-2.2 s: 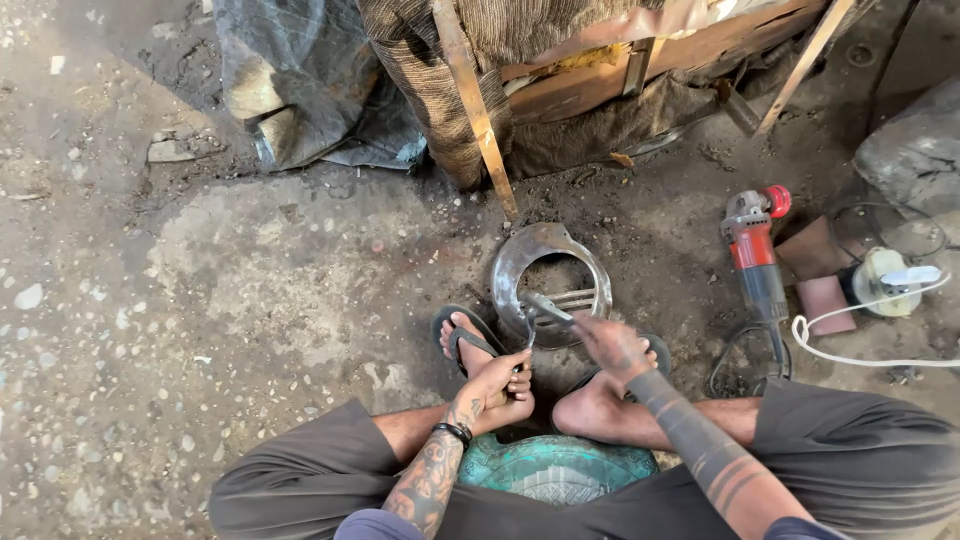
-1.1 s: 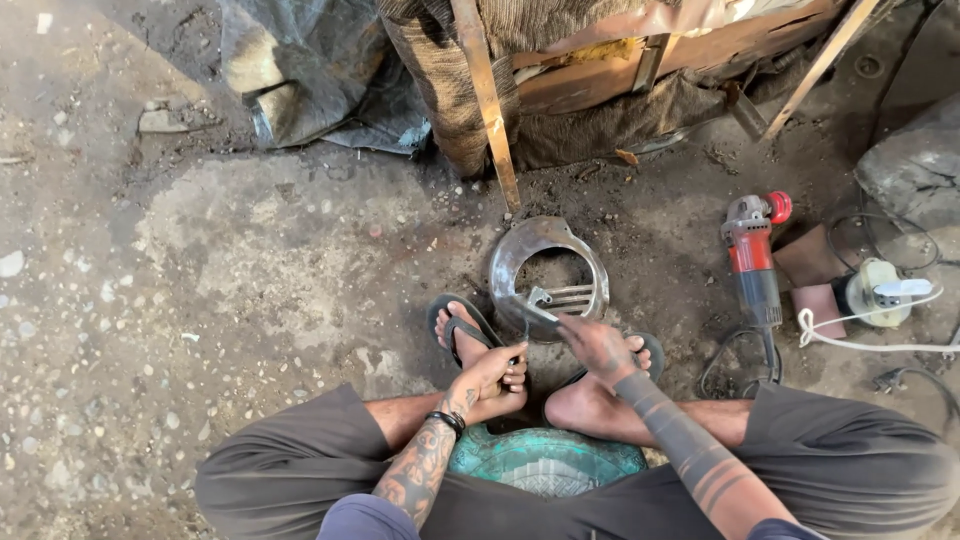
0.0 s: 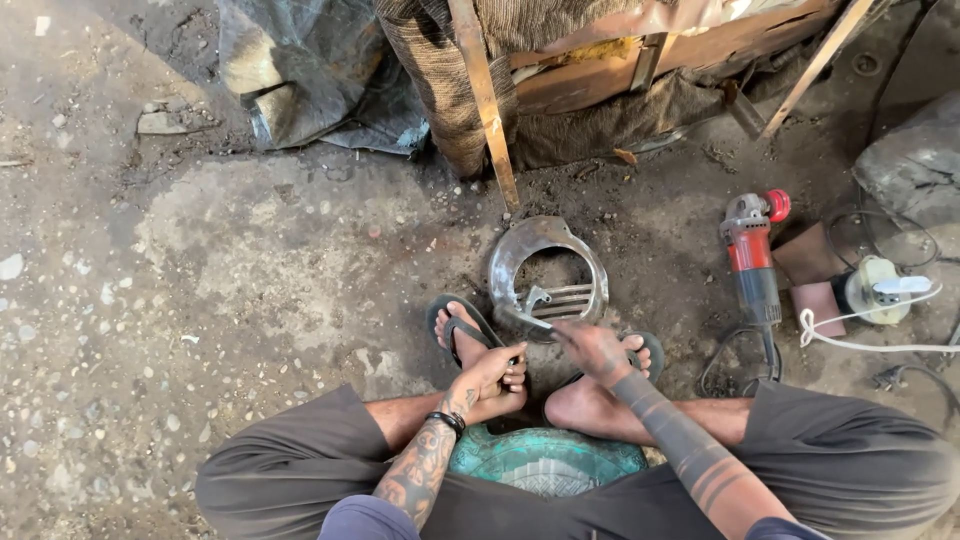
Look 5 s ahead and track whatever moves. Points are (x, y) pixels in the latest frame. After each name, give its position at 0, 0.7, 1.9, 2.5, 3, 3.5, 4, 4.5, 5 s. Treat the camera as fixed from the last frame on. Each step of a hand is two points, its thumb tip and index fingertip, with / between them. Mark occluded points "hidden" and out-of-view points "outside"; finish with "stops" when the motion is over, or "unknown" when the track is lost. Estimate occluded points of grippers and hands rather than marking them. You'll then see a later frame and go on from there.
wire brush with red and black handle: (542, 324) (548, 319) (536, 327) (569, 303) (545, 316) (546, 313) (565, 300) (555, 307) (530, 323)
right hand: (560, 336)/(551, 322) (562, 330)/(559, 319) (552, 334)/(546, 323) (581, 317)/(581, 304) (563, 327)/(558, 313) (564, 322)/(556, 311) (582, 312)/(579, 300) (567, 319)/(565, 311) (549, 330)/(540, 320)

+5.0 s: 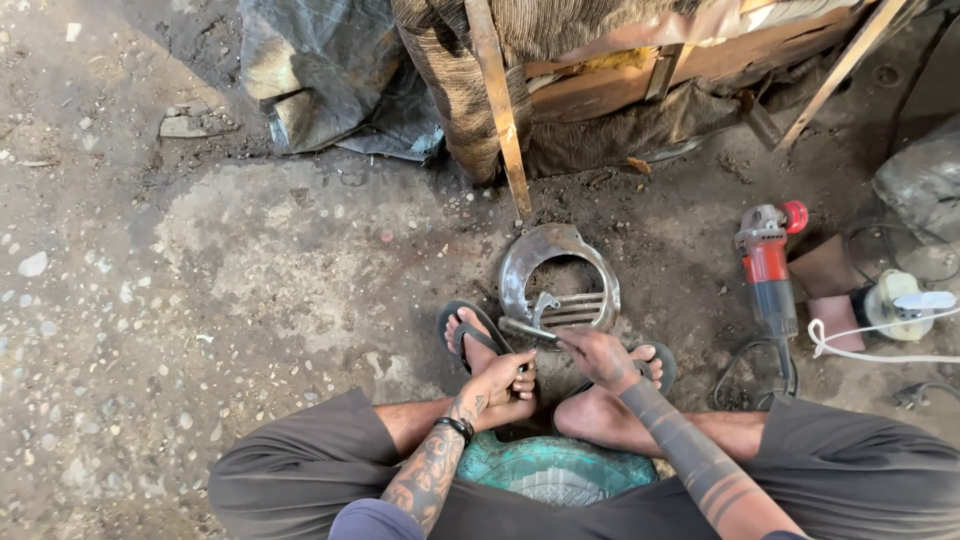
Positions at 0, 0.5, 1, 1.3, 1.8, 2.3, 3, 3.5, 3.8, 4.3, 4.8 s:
wire brush with red and black handle: (542, 333) (571, 314) (576, 311) (577, 309) (573, 311) (544, 330) (566, 316) (540, 333) (563, 316) (535, 336) (557, 321)
right hand: (560, 341)/(552, 330) (583, 327)/(582, 315) (588, 326)/(589, 313) (595, 325)/(589, 310) (589, 328)/(588, 314) (562, 341)/(559, 328) (583, 328)/(579, 318) (558, 344)/(553, 331) (579, 330)/(576, 321) (556, 346)/(548, 330) (570, 333)/(568, 321)

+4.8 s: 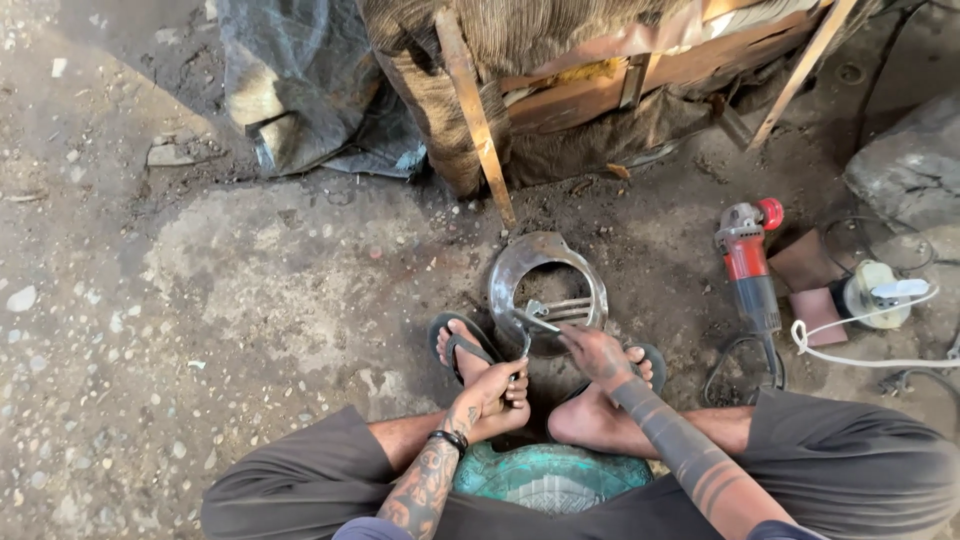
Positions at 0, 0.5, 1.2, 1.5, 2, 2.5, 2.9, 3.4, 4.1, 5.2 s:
wire brush with red and black handle: (549, 327) (564, 315) (555, 319) (539, 335) (561, 319) (550, 323) (552, 320) (528, 337) (540, 327) (557, 317)
right hand: (563, 339)/(560, 327) (579, 328)/(576, 314) (568, 333)/(567, 321) (551, 344)/(547, 333) (575, 329)/(573, 317) (567, 333)/(565, 320) (566, 331)/(563, 320) (544, 344)/(541, 334) (557, 339)/(553, 327) (566, 332)/(565, 316)

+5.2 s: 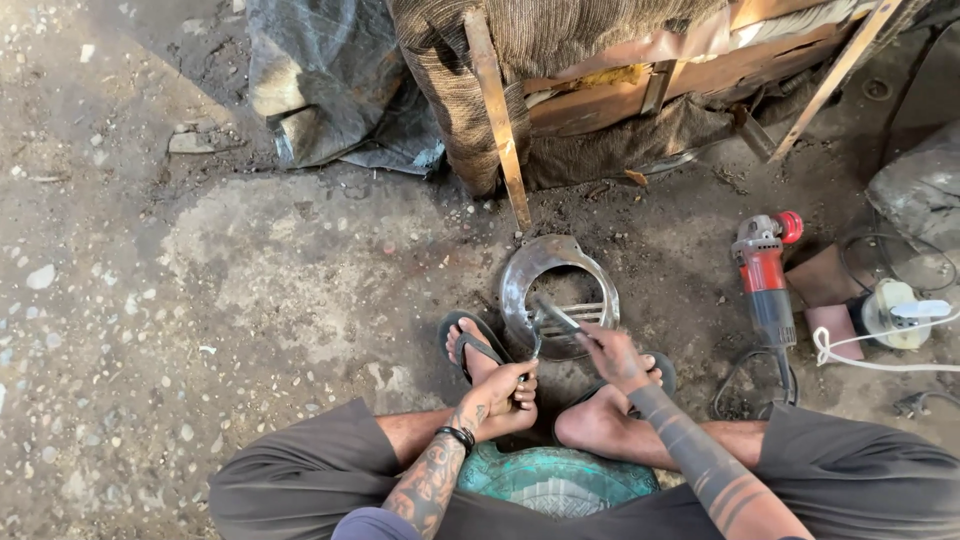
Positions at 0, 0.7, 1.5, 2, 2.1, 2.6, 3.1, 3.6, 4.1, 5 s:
wire brush with red and black handle: (569, 322) (572, 320) (566, 322) (536, 339) (560, 325) (572, 319) (544, 336) (550, 329) (575, 318) (541, 339)
right hand: (578, 338)/(576, 322) (588, 331)/(584, 318) (579, 335)/(578, 324) (553, 349)/(548, 336) (571, 338)/(570, 327) (584, 332)/(584, 322) (561, 348)/(557, 334) (564, 342)/(563, 328) (590, 328)/(587, 318) (558, 350)/(555, 338)

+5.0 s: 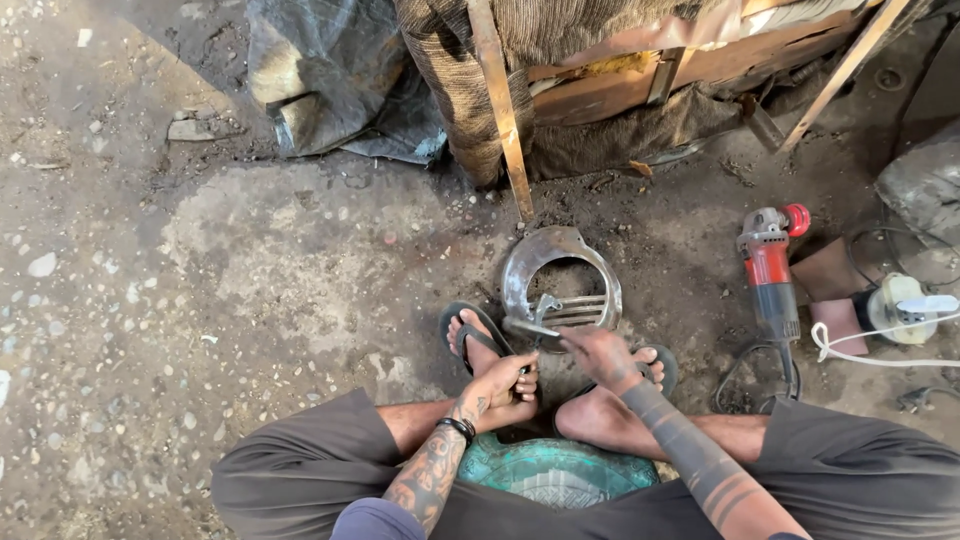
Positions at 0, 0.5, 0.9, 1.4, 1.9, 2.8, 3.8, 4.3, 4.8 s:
wire brush with red and black handle: (546, 332) (556, 326) (559, 317) (585, 306) (555, 326) (584, 310) (562, 324) (578, 314) (575, 312)
right hand: (563, 343)/(560, 331) (572, 339)/(566, 324) (582, 336)/(572, 314) (602, 320)/(599, 309) (577, 339)/(569, 327) (599, 323)/(597, 310) (587, 338)/(576, 320) (598, 327)/(587, 312) (593, 324)/(589, 314)

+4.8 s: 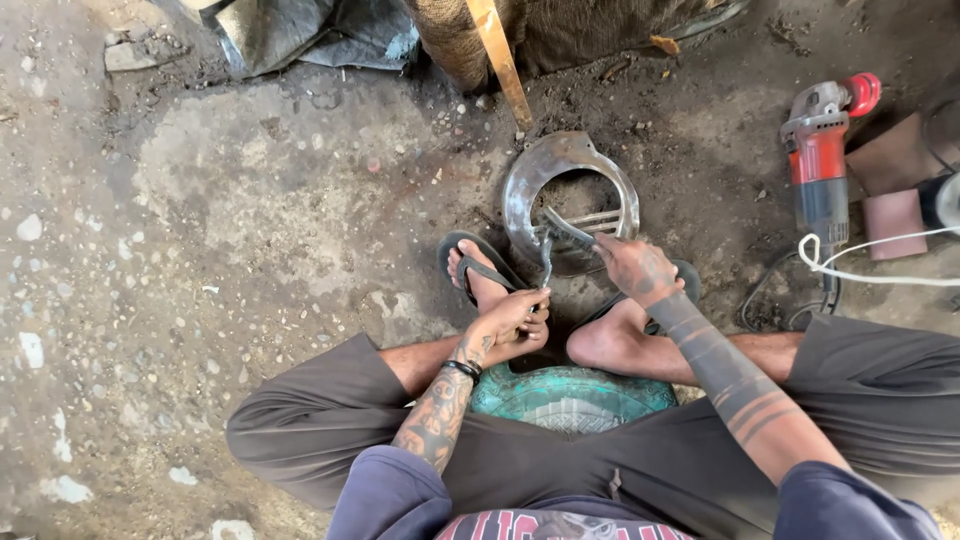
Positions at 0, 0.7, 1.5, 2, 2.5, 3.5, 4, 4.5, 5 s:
silver metal brake lever: (547, 268) (545, 267) (548, 266) (548, 239) (531, 192) (435, 14) (367, 99) (450, 137) (484, 132)
wire brush with red and black handle: (579, 235) (565, 252) (568, 253) (581, 220) (635, 164) (628, 66) outside (589, 60) (602, 91)
left hand: (548, 298)/(545, 303) (548, 291)/(543, 302) (546, 294)/(548, 299) (547, 264)/(543, 272) (534, 223)/(542, 223) (375, 58)/(422, 73) (346, 112)/(349, 227) (429, 171)/(465, 150) (459, 161)/(485, 135)
right hand: (599, 248)/(595, 236) (587, 262)/(581, 249) (593, 266)/(582, 250) (596, 236)/(591, 225) (648, 188)/(649, 174) outside outside (635, 110)/(606, 55) (672, 130)/(625, 80)

